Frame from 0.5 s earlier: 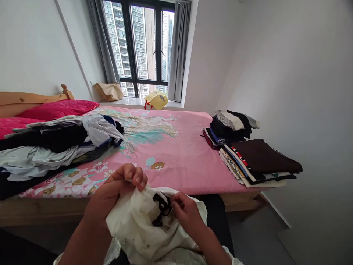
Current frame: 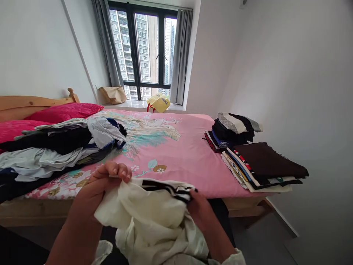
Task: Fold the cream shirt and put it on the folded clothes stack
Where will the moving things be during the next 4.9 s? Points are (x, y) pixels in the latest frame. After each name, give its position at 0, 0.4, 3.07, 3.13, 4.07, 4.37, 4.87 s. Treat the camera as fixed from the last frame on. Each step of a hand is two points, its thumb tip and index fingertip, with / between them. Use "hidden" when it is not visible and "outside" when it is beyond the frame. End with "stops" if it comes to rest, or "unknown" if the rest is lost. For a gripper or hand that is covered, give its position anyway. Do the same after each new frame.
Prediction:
cream shirt with black stripes: (154, 219) (169, 214) hidden hidden (160, 179) (161, 182) (162, 184)
left hand: (123, 182)/(113, 177) (122, 186)/(128, 181) unknown
right hand: (190, 190)/(183, 189) (205, 191)/(189, 187) (213, 105)/(214, 106) (215, 108)/(215, 108) (212, 154)/(209, 156) (207, 198)/(206, 197) (202, 214)/(195, 207)

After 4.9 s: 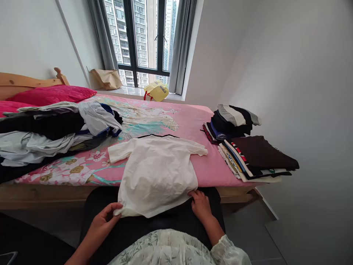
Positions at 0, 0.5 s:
left hand: (122, 212)/(121, 206) (113, 206)/(107, 204)
right hand: (196, 201)/(189, 195) (189, 205)/(186, 202)

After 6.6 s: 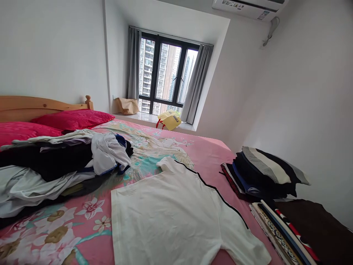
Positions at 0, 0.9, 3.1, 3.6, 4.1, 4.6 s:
cream shirt with black stripes: (174, 217) (174, 225) hidden (235, 164) (204, 207) (192, 228)

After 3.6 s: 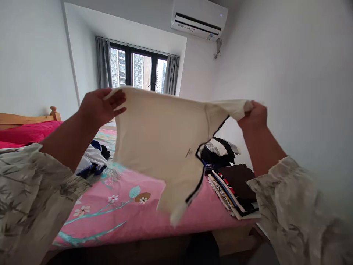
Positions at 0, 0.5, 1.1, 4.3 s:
cream shirt with black stripes: (168, 140) (164, 178) (160, 198) (157, 193)
left hand: (112, 90)/(116, 92) (121, 192)/(120, 197) (109, 236)/(104, 241) (129, 207)/(130, 204)
right hand: (249, 99)/(248, 104) (211, 202)/(213, 201) (215, 239)/(217, 237) (181, 182)/(181, 179)

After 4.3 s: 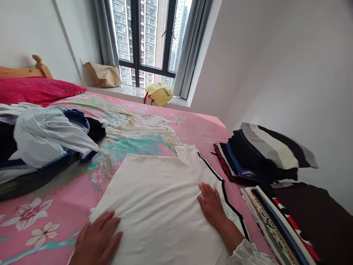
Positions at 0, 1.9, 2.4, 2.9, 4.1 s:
cream shirt with black stripes: (163, 206) (156, 181) (159, 185) (173, 213) (164, 200)
left hand: (116, 233)/(120, 221) (131, 153)/(131, 153) (133, 153)/(132, 153) (178, 167)/(177, 164) (207, 180)/(213, 183)
right hand: (201, 194)/(200, 186) (196, 144)/(194, 147) (192, 197)/(192, 185) (237, 215)/(239, 220) (215, 188)/(213, 189)

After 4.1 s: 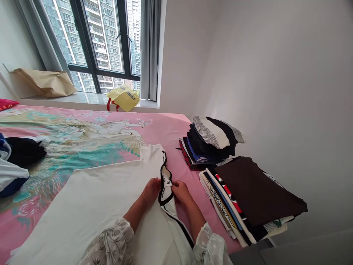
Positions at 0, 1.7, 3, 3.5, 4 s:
cream shirt with black stripes: (113, 213) (119, 212) (117, 233) (115, 243) (108, 260)
left hand: (160, 179)/(167, 180) (169, 200)/(176, 191) outside/(102, 237) outside outside

